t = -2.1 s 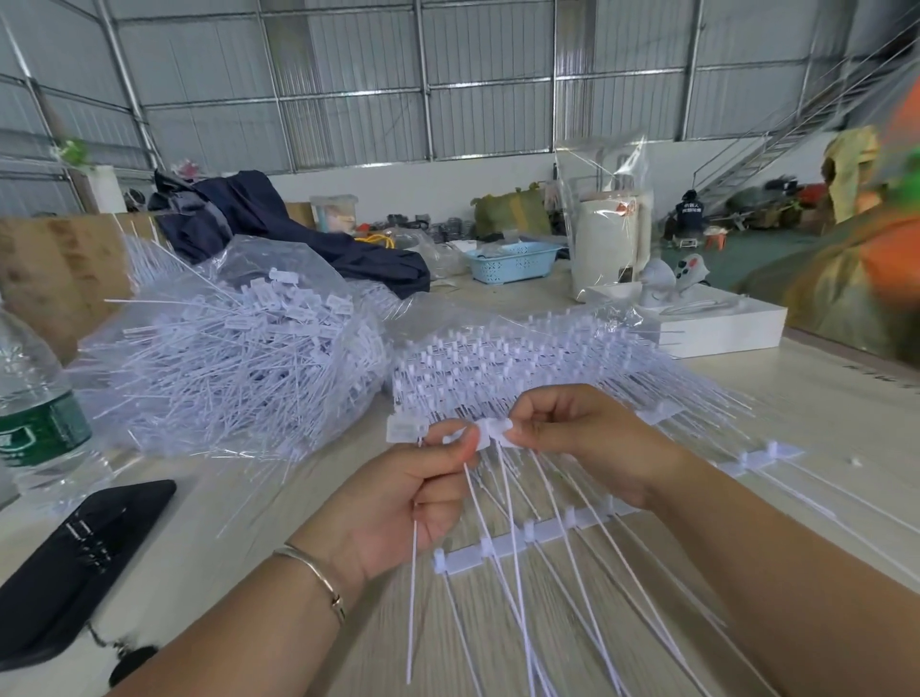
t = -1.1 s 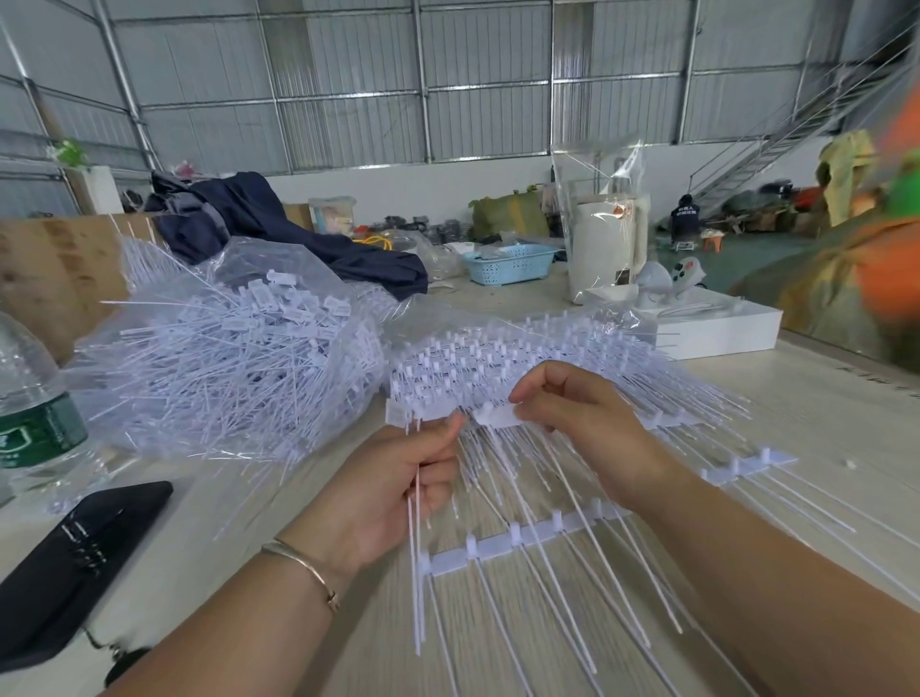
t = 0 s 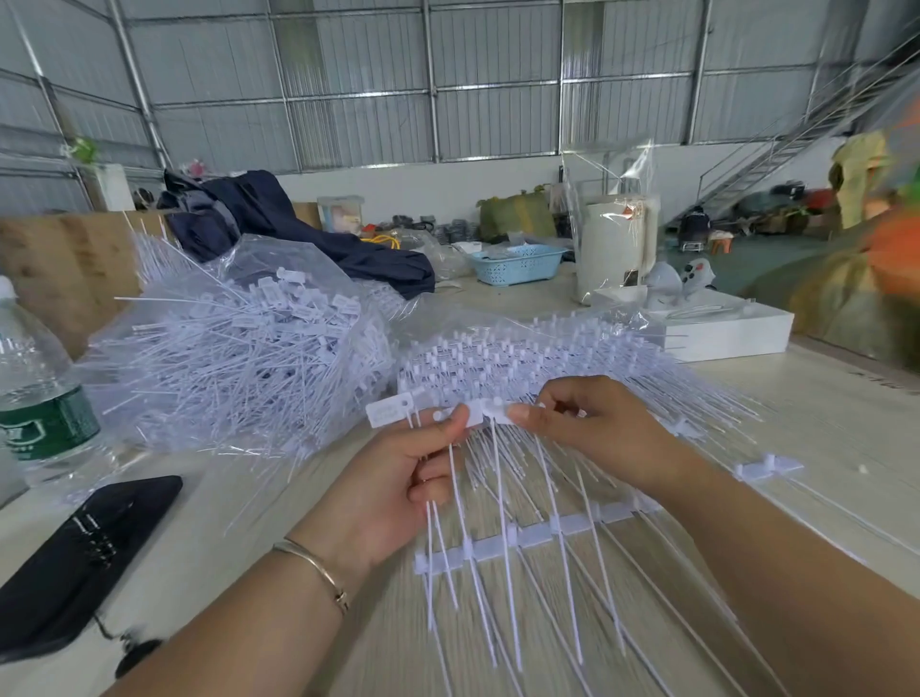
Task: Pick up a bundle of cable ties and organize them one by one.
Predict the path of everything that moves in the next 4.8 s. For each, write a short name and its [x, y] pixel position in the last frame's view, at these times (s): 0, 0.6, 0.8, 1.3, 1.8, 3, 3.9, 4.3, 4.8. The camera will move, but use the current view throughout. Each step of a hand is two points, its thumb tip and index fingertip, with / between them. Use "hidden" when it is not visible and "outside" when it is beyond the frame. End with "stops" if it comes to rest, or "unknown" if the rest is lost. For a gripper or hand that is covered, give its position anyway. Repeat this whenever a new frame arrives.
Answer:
bunch of white cable ties: [486, 424] [493, 434] [489, 425] [487, 417] [497, 446] [487, 418] [489, 425] [485, 416] [489, 434]
left hand: [474, 421]/[472, 426] [503, 429]/[505, 445] [498, 417]/[486, 433] [480, 410]/[443, 441] [495, 468]/[460, 477] [481, 411]/[469, 425] [489, 417]/[472, 436] [488, 415]/[484, 429] [502, 447]/[470, 451]
right hand: [512, 408]/[556, 432] [489, 428]/[528, 449] [504, 425]/[544, 436] [530, 408]/[538, 397] [536, 435]/[527, 430] [507, 393]/[537, 411] [502, 422]/[525, 426] [520, 404]/[530, 398] [540, 412]/[535, 410]

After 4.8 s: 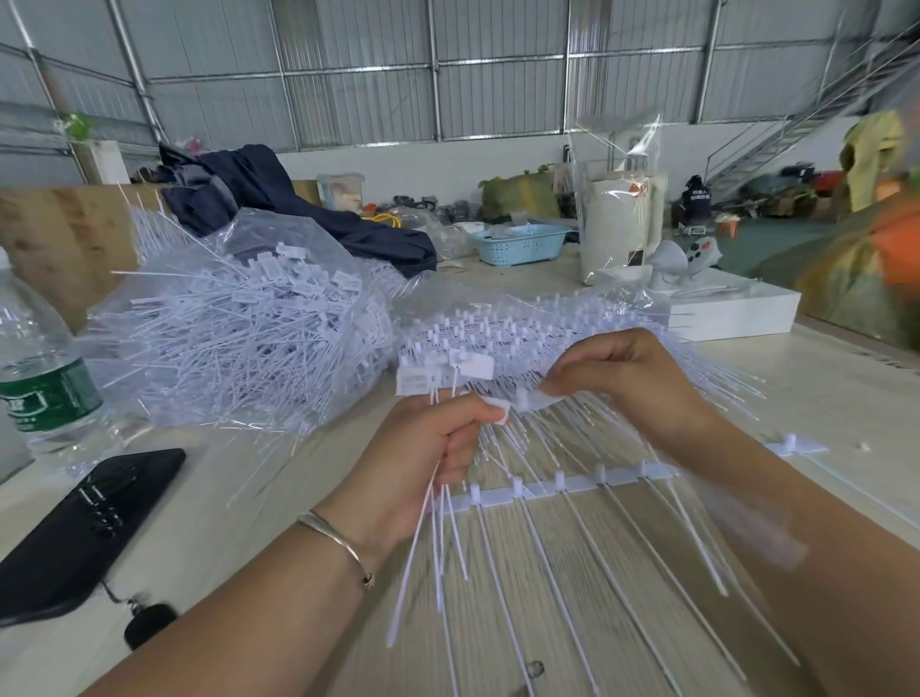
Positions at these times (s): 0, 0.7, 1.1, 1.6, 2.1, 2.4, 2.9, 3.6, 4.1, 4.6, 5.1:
bunch of white cable ties: [492, 407] [490, 391] [484, 399] [472, 406] [487, 396] [482, 401] [477, 410] [481, 394] [474, 401] [475, 410] [464, 396]
left hand: [505, 420]/[473, 423] [471, 367]/[487, 408] [487, 397]/[445, 412] [535, 443]/[513, 439] [502, 395]/[496, 412] [476, 379]/[488, 410] [511, 419]/[492, 430] [508, 394]/[494, 424] [479, 373]/[469, 416] [508, 418]/[502, 439] [497, 401]/[459, 418]
right hand: [543, 385]/[538, 383] [561, 364]/[547, 366] [519, 385]/[530, 378] [510, 413]/[520, 433] [532, 384]/[539, 385] [542, 401]/[530, 396] [516, 403]/[506, 397] [513, 405]/[521, 416] [506, 382]/[535, 383] [548, 391]/[542, 390] [571, 375]/[552, 371]

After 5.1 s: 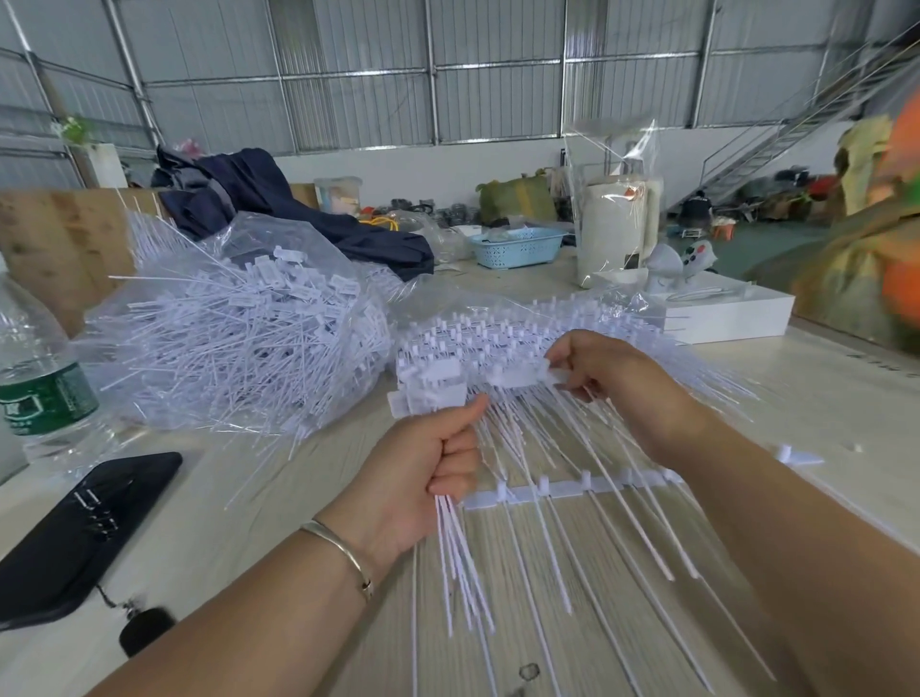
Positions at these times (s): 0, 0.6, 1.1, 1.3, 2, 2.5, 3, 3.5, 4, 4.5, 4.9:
bunch of white cable ties: [460, 400] [466, 403] [467, 404] [463, 409] [461, 406] [462, 413] [464, 413] [460, 415] [456, 414] [457, 416] [446, 412]
left hand: [492, 404]/[455, 421] [491, 402]/[487, 416] [512, 405]/[510, 427] [501, 395]/[466, 425] [497, 419]/[465, 426] [506, 419]/[497, 429] [523, 418]/[508, 444] [505, 393]/[463, 431] [498, 406]/[479, 428] [509, 456]/[459, 447] [493, 389]/[475, 437]
right hand: [567, 379]/[547, 374] [515, 395]/[537, 409] [498, 412]/[499, 423] [505, 392]/[532, 410] [548, 408]/[538, 397] [532, 419]/[532, 406] [510, 432]/[507, 430] [504, 408]/[517, 411] [515, 398]/[505, 401] [568, 423]/[556, 435] [574, 408]/[537, 402]

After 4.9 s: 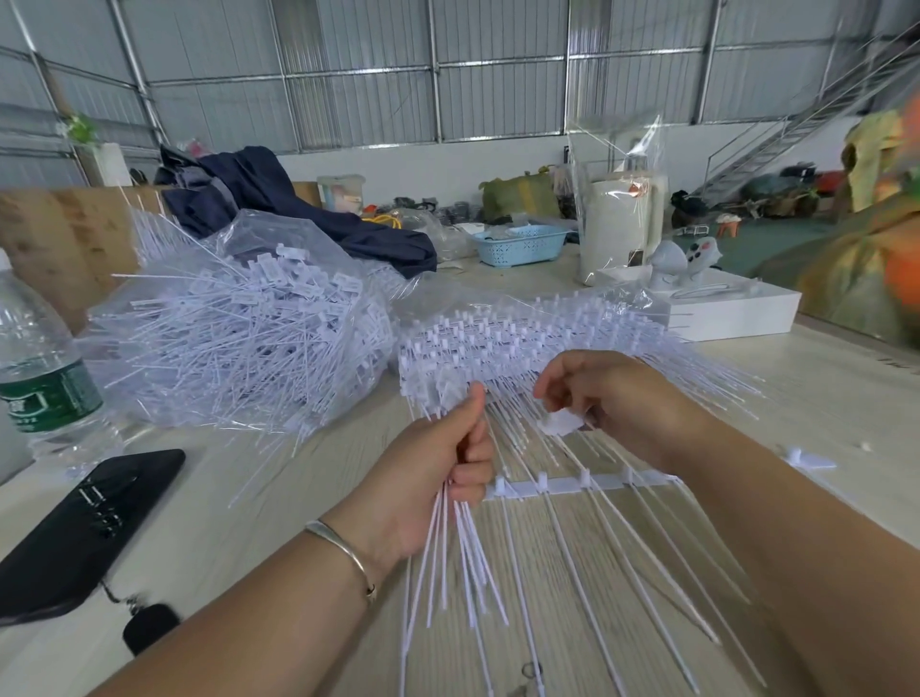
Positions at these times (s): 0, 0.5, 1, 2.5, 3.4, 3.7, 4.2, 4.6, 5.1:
bunch of white cable ties: [448, 410] [450, 412] [454, 408] [451, 409] [463, 409] [466, 409] [457, 408] [439, 409] [423, 408]
left hand: [495, 386]/[477, 434] [505, 418]/[485, 429] [506, 409]/[504, 427] [500, 407]/[498, 432] [523, 433]/[518, 443] [525, 449]/[509, 458] [493, 401]/[503, 422] [474, 390]/[476, 432] [445, 344]/[430, 402]
right hand: [577, 405]/[540, 399] [537, 418]/[508, 392] [526, 405]/[514, 411] [512, 387]/[507, 393] [532, 398]/[568, 400] [564, 372]/[583, 382] [528, 370]/[544, 394] [497, 393]/[515, 405] [468, 417]/[454, 432]

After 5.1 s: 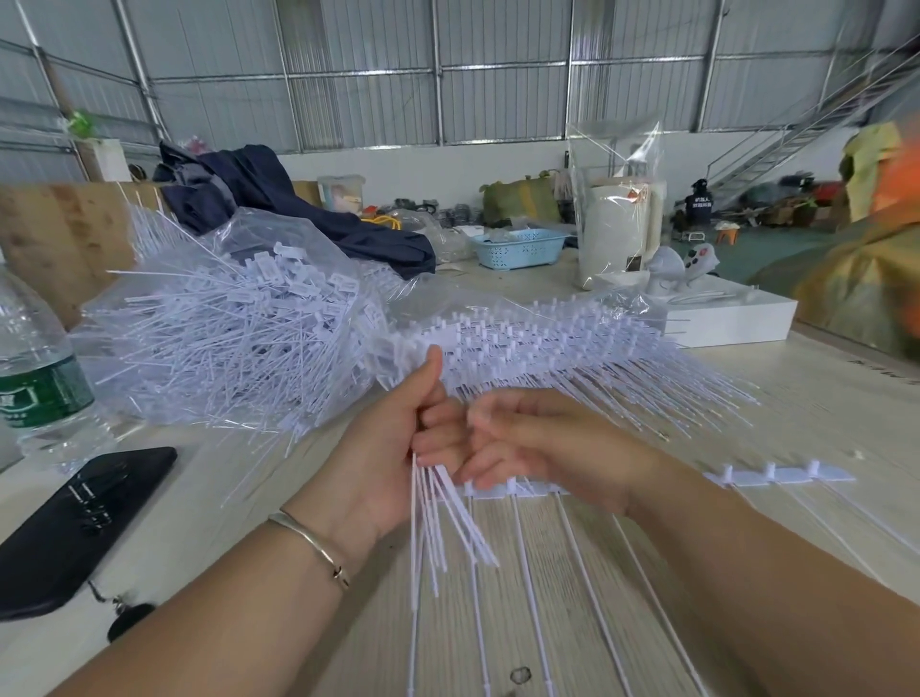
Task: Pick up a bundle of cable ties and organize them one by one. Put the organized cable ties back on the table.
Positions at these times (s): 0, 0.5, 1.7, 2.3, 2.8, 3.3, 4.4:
bunch of white cable ties: [417, 410] [415, 386] [263, 317] [288, 295] hidden hidden hidden
strip of white cable ties: [546, 489] [546, 489] [546, 489] [546, 489] [546, 489] [519, 505] [534, 505]
left hand: [441, 345]/[424, 403] [453, 357]/[485, 399] [255, 363]/[259, 366] [287, 349]/[293, 333] [300, 328]/[301, 314] [469, 407]/[470, 410] [528, 510]/[514, 497]
right hand: [462, 419]/[448, 433] [442, 455]/[450, 482] [492, 435]/[488, 454] [493, 429]/[490, 449] [537, 469]/[534, 466] [529, 510]/[516, 492] [549, 517]/[535, 494]

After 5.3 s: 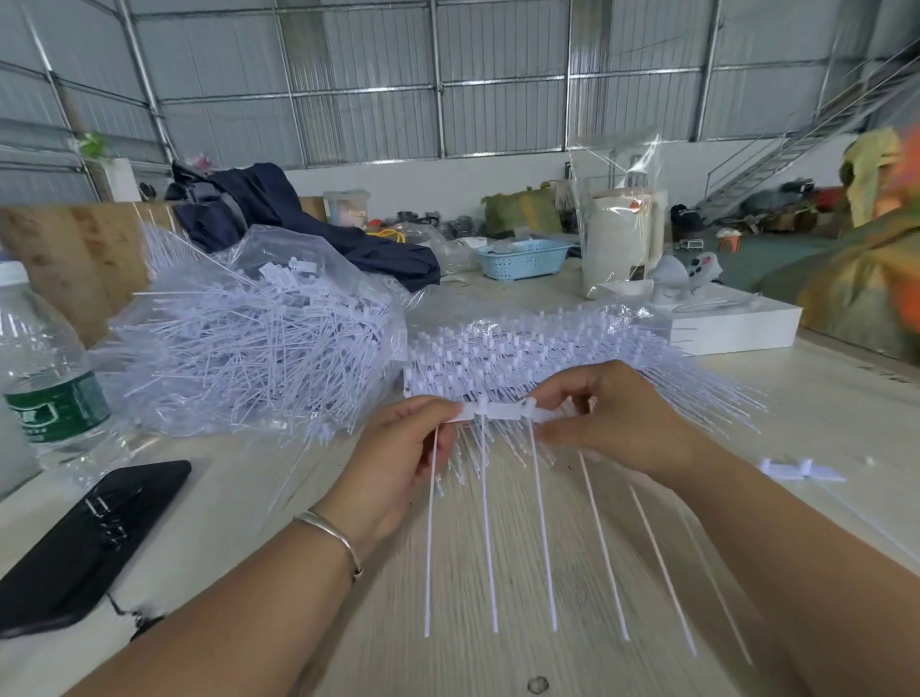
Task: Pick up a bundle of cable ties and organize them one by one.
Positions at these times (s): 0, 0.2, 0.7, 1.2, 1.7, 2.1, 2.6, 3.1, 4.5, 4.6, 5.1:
strip of white cable ties: [535, 417] [536, 415] [528, 426] [522, 425] [529, 400] [525, 385] [523, 397] [529, 427] [526, 404] [518, 416] [513, 417]
left hand: [459, 404]/[458, 426] [472, 407]/[473, 424] [502, 425]/[484, 426] [500, 401]/[530, 475] [487, 391]/[475, 429] [490, 390]/[492, 397] [498, 402]/[496, 416] [506, 429]/[498, 439] [460, 376]/[496, 425] [468, 367]/[483, 412] [473, 419]/[462, 421]
right hand: [532, 429]/[523, 409] [522, 401]/[531, 414] [511, 426]/[544, 441] [501, 426]/[517, 437] [523, 402]/[513, 381] [527, 394]/[514, 357] [535, 400]/[524, 380] [547, 428]/[536, 419] [545, 410]/[532, 404] [531, 423]/[515, 419] [513, 414]/[550, 445]

